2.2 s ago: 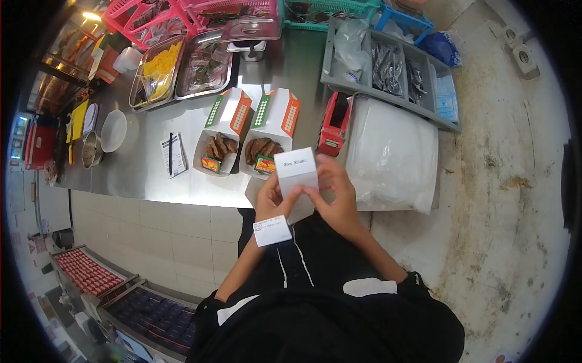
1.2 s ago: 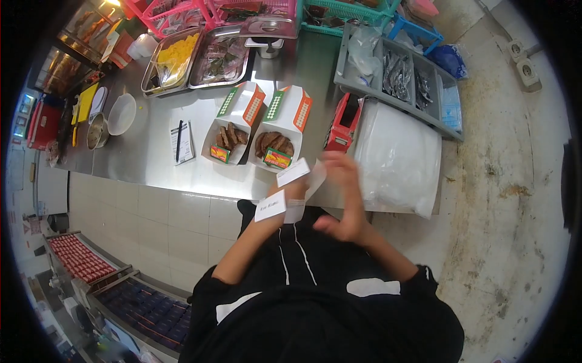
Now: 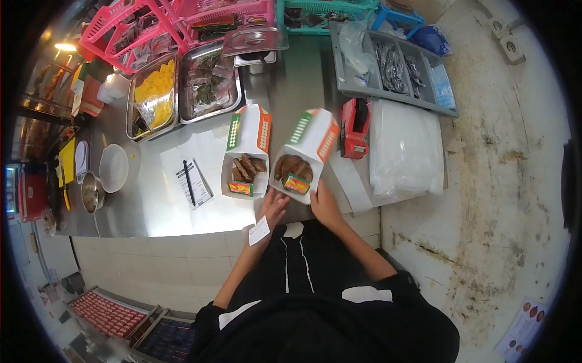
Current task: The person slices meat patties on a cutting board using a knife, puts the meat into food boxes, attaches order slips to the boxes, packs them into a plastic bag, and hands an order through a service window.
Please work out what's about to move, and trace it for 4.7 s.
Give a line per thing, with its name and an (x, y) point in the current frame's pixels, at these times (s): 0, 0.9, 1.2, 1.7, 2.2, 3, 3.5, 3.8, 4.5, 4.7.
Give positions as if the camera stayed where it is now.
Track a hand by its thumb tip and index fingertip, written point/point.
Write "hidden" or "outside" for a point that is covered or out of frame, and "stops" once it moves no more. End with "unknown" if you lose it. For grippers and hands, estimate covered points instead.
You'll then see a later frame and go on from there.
white, orange and green food box: (304, 156) (314, 195) (312, 198) (306, 192) (315, 198) (313, 201) (312, 213) (309, 204) (330, 256) (331, 253)
white printed order sticker: (259, 231) hidden hidden (281, 238) (307, 233) (297, 237) (294, 243) (300, 240) (346, 248) (340, 250)
white printed order sticker: (273, 224) (307, 224) (280, 229) (266, 216) (287, 215) (280, 219) (266, 222) (268, 217) hidden hidden
white name sticker: (270, 245) (285, 239) (271, 246) (278, 244) (285, 242) (279, 244) hidden hidden hidden hidden
left hand: (279, 201)/(272, 188) (321, 225)/(325, 216) (307, 232)/(303, 226) (300, 205)/(289, 194) (300, 201)/(286, 185) (297, 202)/(285, 199) (303, 199)/(281, 189) (300, 196)/(278, 182) (323, 240)/(322, 196) (320, 235)/(318, 194)
right hand: (307, 193)/(314, 182) (364, 226)/(352, 214) (350, 214)/(336, 213) (326, 186)/(323, 176) (325, 195)/(327, 180) (326, 196)/(327, 183) (331, 205)/(331, 195) (313, 243)/(311, 241) (344, 254)/(340, 239) (334, 256)/(331, 237)

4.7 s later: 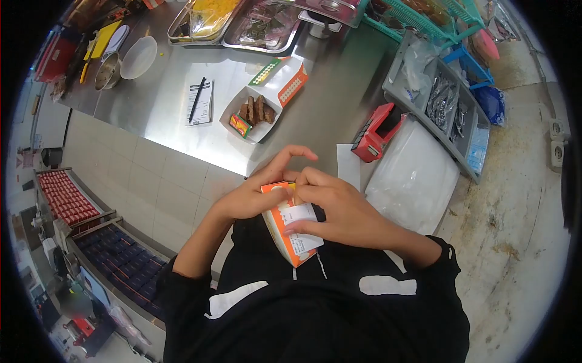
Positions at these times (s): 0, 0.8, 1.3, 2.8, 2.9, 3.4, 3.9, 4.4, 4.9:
white, orange and green food box: (289, 223) (300, 162) (317, 155) stops
white, orange and green food box: (264, 100) (264, 100) (268, 93) (242, 138) (239, 146) (241, 151) (215, 181) (236, 215) (208, 200)
white printed order sticker: hidden hidden hidden (218, 124) (232, 123) (213, 145) (195, 136) (237, 171) (264, 147)
white name sticker: hidden hidden hidden (193, 146) (203, 138) (199, 151) (194, 168) (189, 190) hidden
left hand: (289, 198)/(310, 156) (267, 127)/(251, 100) (244, 123)/(221, 112) (233, 125)/(236, 113) (244, 130)/(250, 124) (231, 134)/(225, 129) (221, 170)/(230, 120) (246, 205)/(274, 194) (209, 189)/(254, 142)
right hand: (292, 230)/(299, 209) (311, 170)/(317, 148) (306, 71)/(316, 69) (252, 142)/(268, 132) (249, 146)/(264, 136) (256, 153)/(266, 145) (242, 115)/(242, 126) (232, 155)/(248, 158) (259, 140)/(249, 130)

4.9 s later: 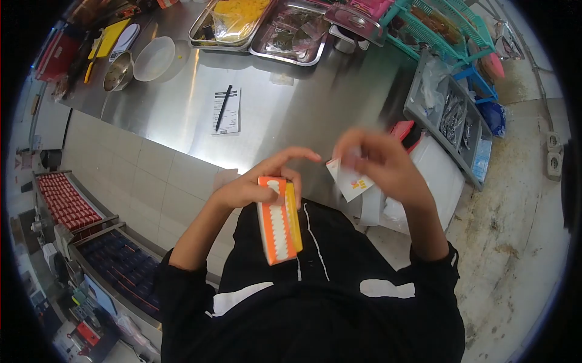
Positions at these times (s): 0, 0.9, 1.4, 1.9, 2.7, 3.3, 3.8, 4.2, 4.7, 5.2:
white, orange and green food box: (279, 220) (284, 223) (366, 182) (360, 177) (312, 150) stops
white printed order sticker: (349, 174) (289, 225) hidden hidden hidden hidden hidden hidden hidden hidden
white name sticker: hidden hidden (281, 154) (307, 156) (200, 166) (219, 165) (239, 164) (253, 191) (291, 202) (294, 200)
printed paper receipt: (226, 111) (226, 111) (226, 111) (226, 111) (226, 111) (260, 105) (299, 177) (306, 162) (313, 148) (312, 149)
black pen: (223, 108) (223, 108) (223, 108) (223, 108) (223, 108) (229, 103) (244, 112) stops
left hand: (279, 209)/(319, 163) (287, 184)/(306, 133) (343, 141)/(342, 115) (358, 157)/(362, 140) (221, 128)/(211, 116) (221, 106)/(219, 103) (309, 157)/(308, 140) (301, 153)/(284, 126) (322, 162)/(306, 133) (323, 164)/(307, 135)
right hand: (343, 167)/(335, 157) (289, 252)/(319, 161) (363, 196)/(365, 185) (360, 188)/(374, 188) (244, 110)/(256, 106) (270, 106)/(275, 109) (318, 148)/(319, 149) (314, 135)/(319, 133) (314, 134)/(320, 133) (304, 195)/(312, 196)

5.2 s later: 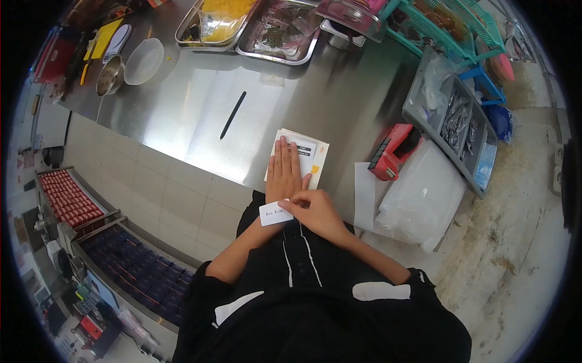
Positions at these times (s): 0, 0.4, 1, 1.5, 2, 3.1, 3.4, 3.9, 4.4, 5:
white name sticker: (276, 212) (328, 130) (294, 135) (296, 133) (292, 136) hidden hidden hidden hidden hidden
printed paper receipt: (298, 157) (296, 159) (293, 160) (292, 160) (294, 160) (267, 116) stops
clear plastic bag: hidden hidden hidden hidden hidden hidden hidden hidden (430, 206) (463, 296)
left hand: (309, 173)/(291, 143) (308, 175)/(298, 147) (309, 176)/(299, 148) (306, 173)/(289, 143) (305, 174)/(288, 144) (397, 221)/(411, 220) (409, 234)/(427, 223) (399, 235)/(414, 228) (411, 240)/(428, 227) (436, 259)/(446, 239)
right hand: (285, 208)/(295, 208) (332, 140)/(337, 141) (299, 136)/(309, 137) (294, 145)/(313, 131) (305, 145)/(309, 139) (428, 217)/(431, 213) (423, 217)/(424, 213) (424, 222)/(429, 220) (436, 220)/(434, 217) (446, 286)/(444, 282)

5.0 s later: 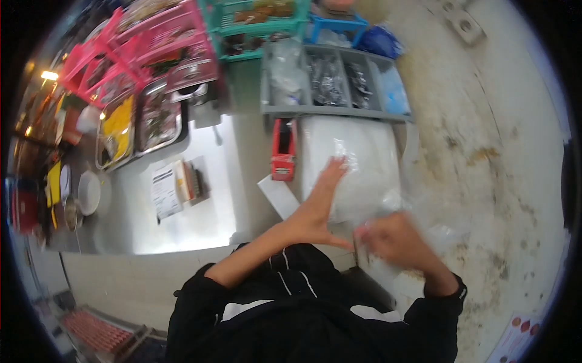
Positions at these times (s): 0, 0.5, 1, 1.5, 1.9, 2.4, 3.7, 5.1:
clear plastic bag: (414, 231) (172, 253) (184, 249) (176, 250) (173, 242) (146, 291) (99, 288) (209, 222)
left hand: (349, 217)/(348, 191) (181, 241)/(218, 192) (177, 245)/(190, 244) (229, 247)/(212, 245) (201, 237)/(206, 233) (156, 279)/(153, 265) (102, 291)/(106, 296) (218, 241)/(210, 224)
right hand: (377, 236)/(370, 234) (280, 226)/(254, 222) (262, 187)/(271, 173) (225, 240)/(227, 242) (220, 236)/(224, 237) (246, 195)/(249, 202) (313, 158)/(299, 196) (237, 230)/(231, 202)

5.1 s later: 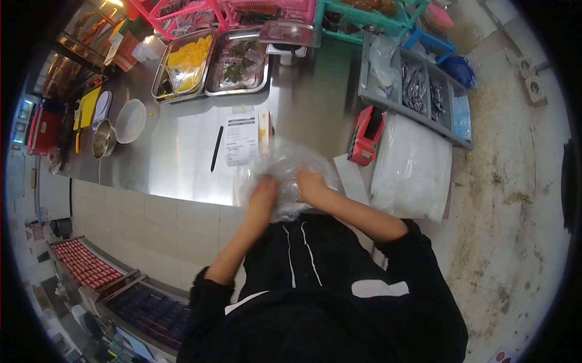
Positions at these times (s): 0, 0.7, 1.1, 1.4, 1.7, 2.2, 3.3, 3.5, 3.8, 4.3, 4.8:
white, orange and green food box: (256, 134) (254, 135) (263, 140) (274, 182) (264, 183) (257, 178) (271, 181) stops
white name sticker: hidden (247, 116) (258, 110) (266, 157) (260, 159) hidden hidden hidden hidden hidden hidden
printed paper receipt: (241, 138) (245, 142) (271, 164) (271, 189) (261, 187) (253, 179) (256, 178) (256, 178) (256, 178) hidden hidden
clear plastic bag: (285, 181) (258, 166) (258, 166) (258, 166) (258, 166) (246, 171) (232, 196) (230, 217) (259, 241) (285, 181) (292, 181)
left hand: (277, 205)/(274, 185) (232, 132)/(230, 134) (240, 160)/(233, 132) (254, 183)/(251, 177) (250, 182)/(251, 175) (224, 184)/(222, 160) (191, 169)/(176, 149) (152, 184)/(151, 179) (165, 225)/(170, 175) (262, 184)/(264, 169) (261, 182)/(254, 164)
right hand: (299, 199)/(301, 169) (252, 120)/(262, 127) (284, 122)/(285, 124) (281, 168)/(287, 178) (269, 184)/(285, 160) (251, 202)/(254, 163) (265, 193)/(252, 166) (263, 200)/(252, 166) (264, 200)/(252, 166) (269, 200)/(265, 179) (346, 175)/(340, 143)

